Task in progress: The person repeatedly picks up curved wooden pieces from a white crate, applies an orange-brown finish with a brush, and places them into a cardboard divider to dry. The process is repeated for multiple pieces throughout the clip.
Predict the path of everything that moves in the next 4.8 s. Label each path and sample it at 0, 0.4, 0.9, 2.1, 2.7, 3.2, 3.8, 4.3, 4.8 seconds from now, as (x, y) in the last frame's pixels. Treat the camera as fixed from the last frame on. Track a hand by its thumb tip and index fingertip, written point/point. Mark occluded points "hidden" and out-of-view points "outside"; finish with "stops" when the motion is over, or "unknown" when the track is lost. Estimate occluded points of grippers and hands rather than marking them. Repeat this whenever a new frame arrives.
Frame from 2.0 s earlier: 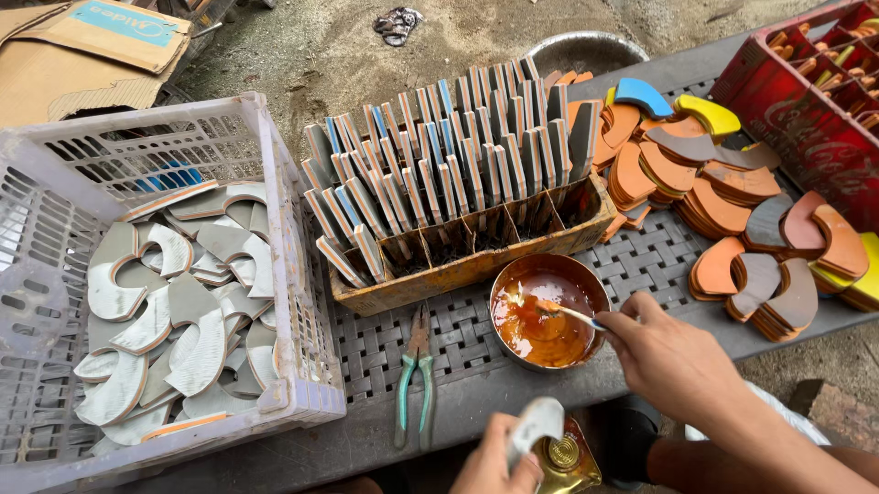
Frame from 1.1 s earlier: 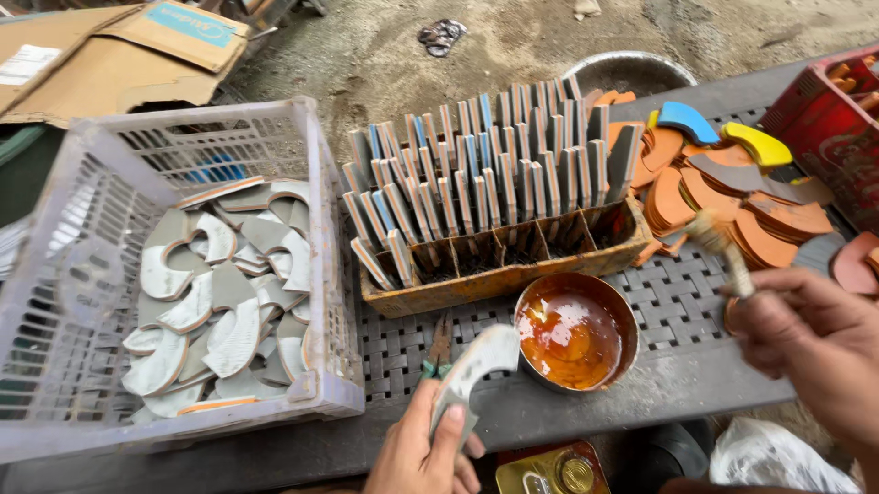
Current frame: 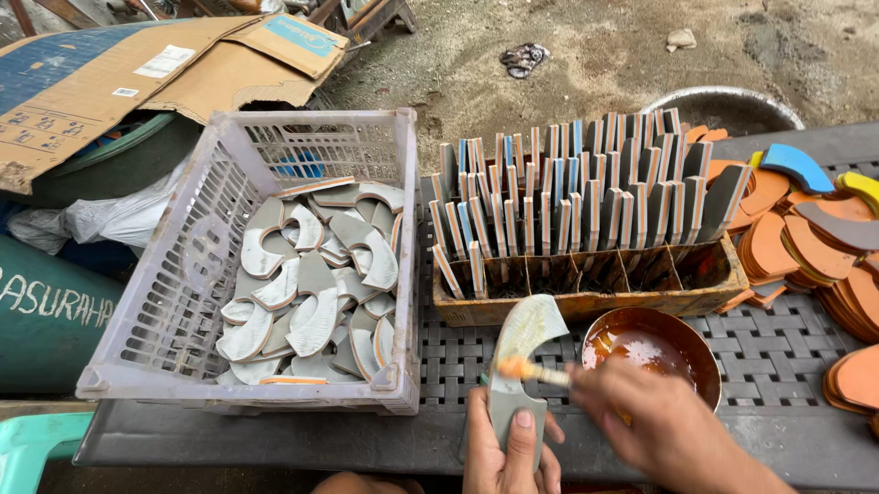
glue-coated toothbrush: (549, 375) (575, 335) (608, 319) (606, 370) (619, 291) (621, 370) (655, 347) (656, 407) (662, 348)
curved grey and white piece: (514, 365) (501, 359) (507, 358) (530, 367) (516, 353) (559, 384) (584, 409) (590, 431) (567, 391)
left hand: (520, 405)/(522, 395) (514, 401)/(517, 399) (516, 395)/(518, 390) (534, 400)/(539, 391) (528, 400)/(526, 374) (525, 425)/(524, 382) (515, 454)/(537, 407) (510, 455)/(540, 419) (506, 438)/(529, 392)
right hand: (593, 394)/(582, 365) (595, 366)/(598, 336) (639, 353)/(631, 314) (670, 406)/(631, 366) (639, 332)/(643, 307) (664, 406)/(644, 376) (698, 381)/(682, 353) (703, 424)/(675, 395) (703, 381)/(693, 348)

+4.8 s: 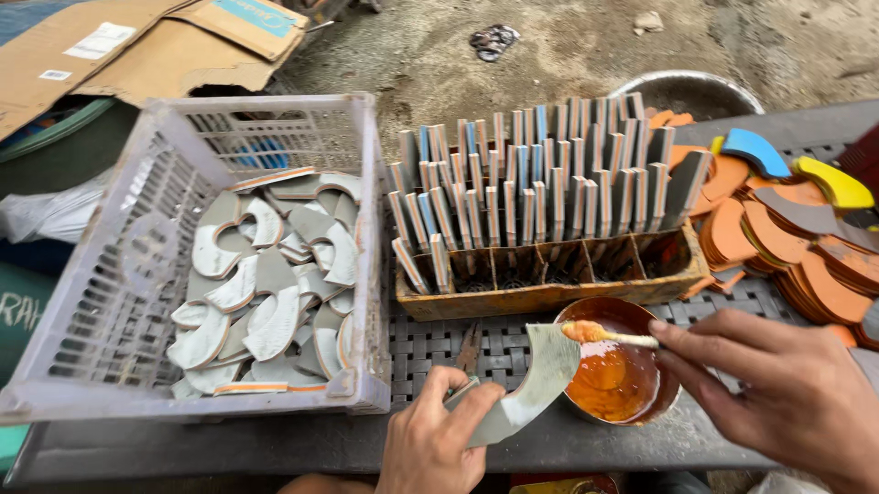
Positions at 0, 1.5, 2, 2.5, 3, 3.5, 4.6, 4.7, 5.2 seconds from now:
glue-coated toothbrush: (629, 339) (587, 408) (626, 322) (740, 269) (718, 282) (726, 290) (714, 297) stops
curved grey and white piece: (536, 387) (532, 378) (525, 372) (452, 356) (388, 243) (417, 265) (420, 278) stops
left hand: (476, 437)/(497, 390) (479, 422)/(489, 381) (470, 425)/(478, 379) (441, 446)/(411, 356) (394, 245)/(349, 198) (423, 254)/(397, 222) (413, 291)/(437, 235) (410, 293)/(439, 234) (408, 286)/(431, 222)
right hand: (669, 371)/(659, 338) (635, 422)/(617, 398) (646, 367)/(635, 331) (745, 294)/(753, 260) (734, 302)/(731, 283) (739, 308)/(739, 289) (728, 320)/(728, 295) stops

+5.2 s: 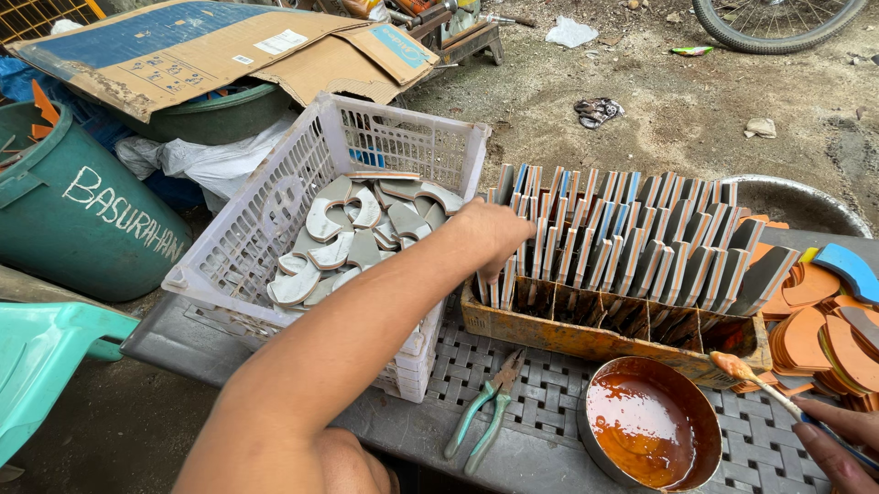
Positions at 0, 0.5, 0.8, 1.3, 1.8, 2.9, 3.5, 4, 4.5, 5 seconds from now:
glue-coated toothbrush: (783, 401) (782, 408) (759, 402) (663, 397) (653, 411) outside (616, 408) (621, 395) (664, 381) (622, 378)
curved grey and white piece: (361, 257) (361, 257) (356, 282) (421, 213) (610, 427) (576, 369) (584, 385) (574, 375) (564, 366) (568, 373)
left hand: (485, 286)/(519, 238) (363, 231)/(358, 220) (352, 261)/(385, 244) (372, 218)/(374, 214) (541, 445)/(526, 429) (563, 414)/(557, 400) (576, 430)/(568, 411) (570, 425)/(558, 407) (561, 422)/(547, 403) (567, 422)/(553, 401)
right hand: (794, 423)/(797, 400) (786, 414)/(784, 394) (782, 436)/(781, 407) (685, 433)/(679, 405) (678, 437)/(669, 426) outside (644, 450)/(640, 411) (638, 427)/(646, 396) (652, 422)/(667, 398) (638, 404)/(653, 378)

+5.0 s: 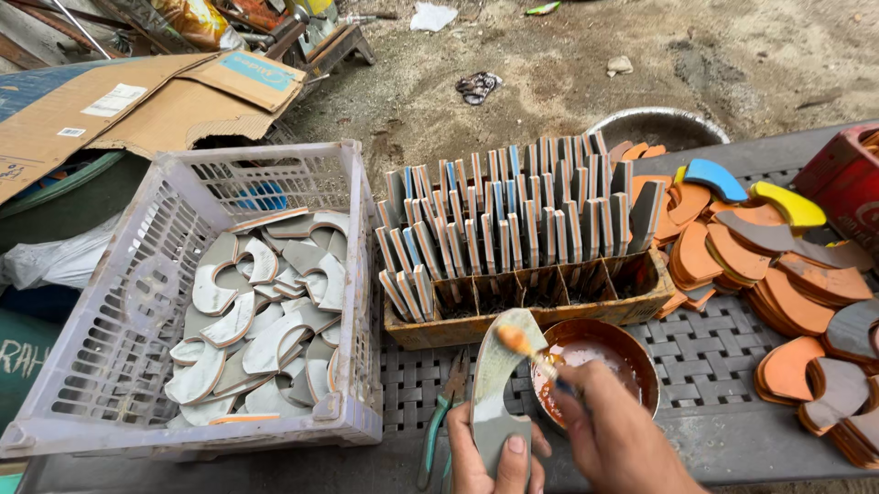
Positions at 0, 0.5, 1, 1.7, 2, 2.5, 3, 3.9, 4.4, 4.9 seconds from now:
glue-coated toothbrush: (545, 366) (555, 388) (583, 410) (584, 403) (567, 405) (579, 338) (604, 362) (602, 415) (626, 356) (652, 343)
curved grey and white piece: (492, 384) (511, 377) (519, 392) (521, 385) (512, 377) (489, 372) (538, 401) (549, 408) (561, 425) (552, 418)
left hand: (512, 425)/(497, 405) (512, 436)/(505, 395) (522, 443)/(522, 413) (526, 438)/(521, 408) (518, 427)/(511, 396) (507, 414)/(495, 386) (498, 452)/(500, 405) (498, 457)/(511, 414) (493, 467)/(516, 423) (490, 465)/(511, 422)
right hand: (567, 386)/(571, 357) (600, 421)/(579, 390) (633, 434)/(600, 402) (633, 426)/(605, 393) (622, 425)/(597, 393) (600, 378)/(603, 353) (649, 401)/(637, 369) (645, 425)/(627, 404) (662, 393)/(645, 370) (685, 378)/(679, 351)

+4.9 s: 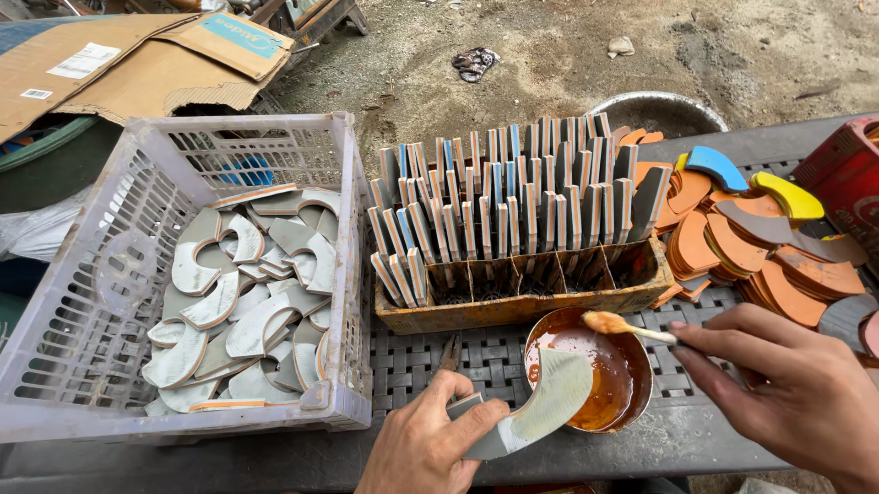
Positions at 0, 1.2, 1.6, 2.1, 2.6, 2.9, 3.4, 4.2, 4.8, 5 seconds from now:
glue-coated toothbrush: (651, 335) (560, 409) (575, 427) (586, 403) (578, 361) (706, 274) (705, 288) (698, 304) (689, 312) (686, 311)
curved grey and white piece: (545, 408) (534, 381) (531, 388) (525, 383) (512, 380) (439, 340) (424, 266) (429, 282) (427, 285) (414, 277)
left hand: (480, 454)/(504, 412) (474, 441)/(483, 387) (472, 442)/(483, 390) (472, 439)/(477, 387) (470, 444)/(465, 388) (393, 420)/(370, 311) (414, 267)/(419, 222) (427, 293)/(426, 279) (424, 299)/(445, 247) (404, 271)/(409, 207)
right hand: (683, 371)/(678, 344) (610, 435)/(597, 410) (620, 445)/(601, 421) (615, 432)/(599, 402) (610, 391)/(600, 367) (716, 300)/(723, 276) (724, 318)/(725, 286) (719, 334)/(713, 302) (704, 338)/(709, 312) (703, 335)/(704, 309)

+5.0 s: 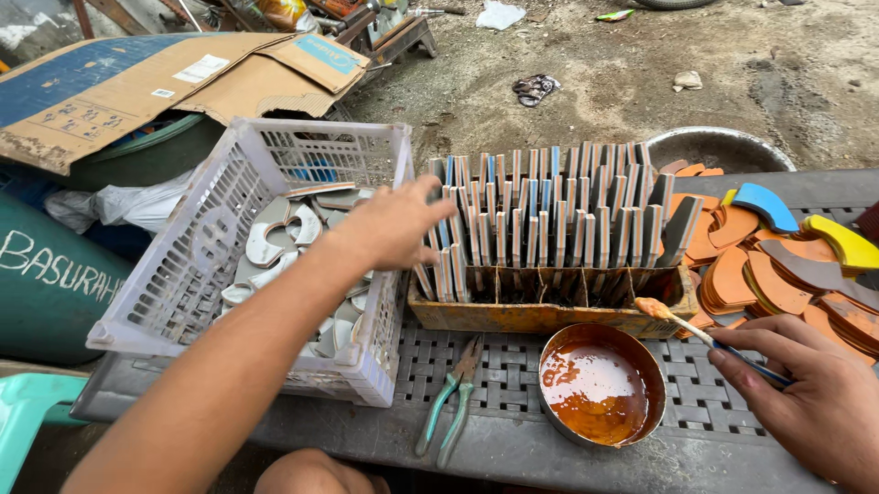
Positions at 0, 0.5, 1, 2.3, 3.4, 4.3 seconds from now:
glue-coated toothbrush: (702, 335) (680, 334) (646, 320) (698, 278) (734, 303) (747, 312)
left hand: (438, 266)/(449, 211) (404, 240)/(400, 226) (430, 276)/(430, 253) (408, 227)/(394, 235) (431, 270)/(432, 275) (331, 225)/(308, 232)
right hand: (716, 360)/(721, 336) (695, 361)/(701, 334) (637, 346)/(651, 330) (638, 315)/(634, 312) (685, 343)/(681, 344) (705, 346)/(700, 347)

